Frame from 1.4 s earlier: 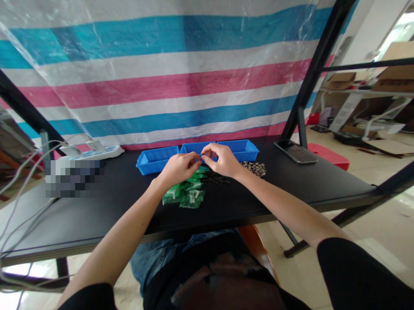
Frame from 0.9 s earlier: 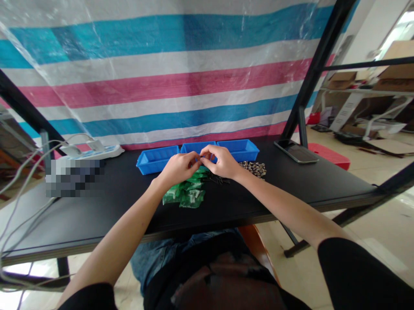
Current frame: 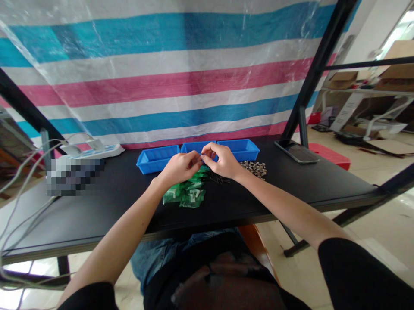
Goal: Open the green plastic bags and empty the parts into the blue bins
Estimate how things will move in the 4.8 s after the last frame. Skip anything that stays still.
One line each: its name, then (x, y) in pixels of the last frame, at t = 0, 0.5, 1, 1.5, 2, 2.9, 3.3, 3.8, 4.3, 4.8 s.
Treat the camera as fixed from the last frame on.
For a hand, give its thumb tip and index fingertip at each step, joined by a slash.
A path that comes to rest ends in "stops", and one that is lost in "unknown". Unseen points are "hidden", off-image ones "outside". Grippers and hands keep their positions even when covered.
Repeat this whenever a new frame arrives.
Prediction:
small black screw: (201, 154) (201, 154) (200, 155) (199, 156) (201, 155) (215, 143) (216, 145) (215, 148) (214, 149) hidden
left hand: (201, 163)/(199, 165) (199, 163)/(198, 165) (198, 163)/(199, 163) (198, 161)/(197, 162) (199, 159)/(198, 160) (197, 159)/(201, 151) (198, 160)/(203, 153) (198, 160)/(203, 153) (199, 161)/(203, 154) (199, 162)/(204, 159)
right hand: (202, 157)/(203, 156) (203, 156)/(204, 156) (203, 157)/(204, 157) (202, 158)/(202, 157) (202, 157)/(203, 156) (214, 145)/(215, 144) (215, 147)/(215, 146) (215, 150)/(213, 150) stops

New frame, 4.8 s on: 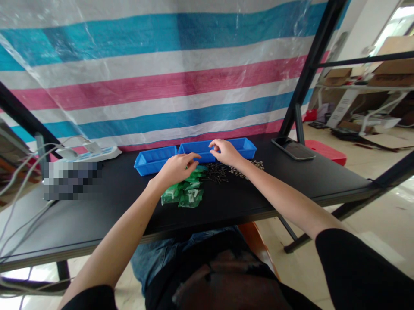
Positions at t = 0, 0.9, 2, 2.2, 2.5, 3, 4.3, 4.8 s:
small green plastic bag of parts: (190, 198) (190, 198) (190, 198) (190, 198) (190, 198) (191, 201) (198, 154) (196, 156)
left hand: (196, 162)/(201, 158) (198, 166)/(195, 170) (183, 154)/(186, 152) (183, 154)/(186, 153) (185, 156)/(188, 155) (186, 156)/(188, 155) (191, 155)/(190, 157) (197, 159)/(195, 160)
right hand: (212, 151)/(209, 148) (201, 169)/(201, 170) (195, 177)/(193, 176) (194, 177)/(192, 177) (194, 191)/(192, 189) (189, 211)/(187, 201) (200, 153)/(201, 151) (199, 159)/(198, 157)

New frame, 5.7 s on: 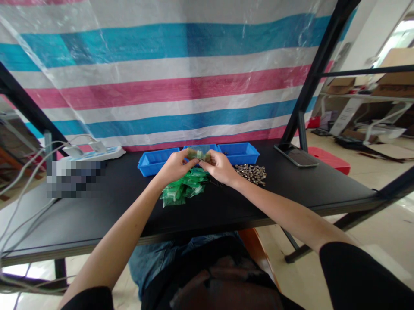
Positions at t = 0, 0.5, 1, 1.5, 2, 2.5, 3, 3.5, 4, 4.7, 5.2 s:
right hand: (198, 163)/(204, 162) (200, 163)/(200, 161) (201, 164)/(200, 165) (204, 159)/(205, 162) (204, 163)/(202, 165) (199, 164)/(200, 163) (203, 161)/(200, 161) (202, 160)/(202, 159) (205, 156)/(204, 154) (205, 160)/(201, 154) (205, 161)/(202, 152)

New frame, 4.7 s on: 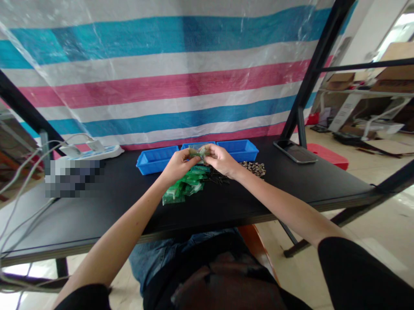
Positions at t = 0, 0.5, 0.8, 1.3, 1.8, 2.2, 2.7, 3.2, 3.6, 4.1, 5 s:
small green plastic bag of parts: (200, 153) (200, 153) (200, 152) (198, 152) (198, 151) (198, 150) (197, 151) (199, 150) (204, 149) (200, 152) (163, 158)
left hand: (201, 158)/(202, 157) (200, 157)/(201, 156) (202, 158)/(203, 157) (199, 156)/(199, 157) (200, 158)/(199, 156) (201, 158)/(200, 154) (200, 158)/(200, 152) (201, 159)/(200, 151) (200, 158)/(197, 161) (201, 159)/(200, 159) (154, 142)/(153, 141)
right hand: (203, 158)/(200, 152) (204, 159)/(201, 149) (204, 161)/(202, 150) (202, 160)/(202, 152) (201, 159)/(202, 151) (201, 159)/(203, 149) (202, 160)/(202, 149) (204, 156)/(204, 148) (205, 155)/(206, 148) (204, 157)/(203, 150) (198, 168)/(195, 163)

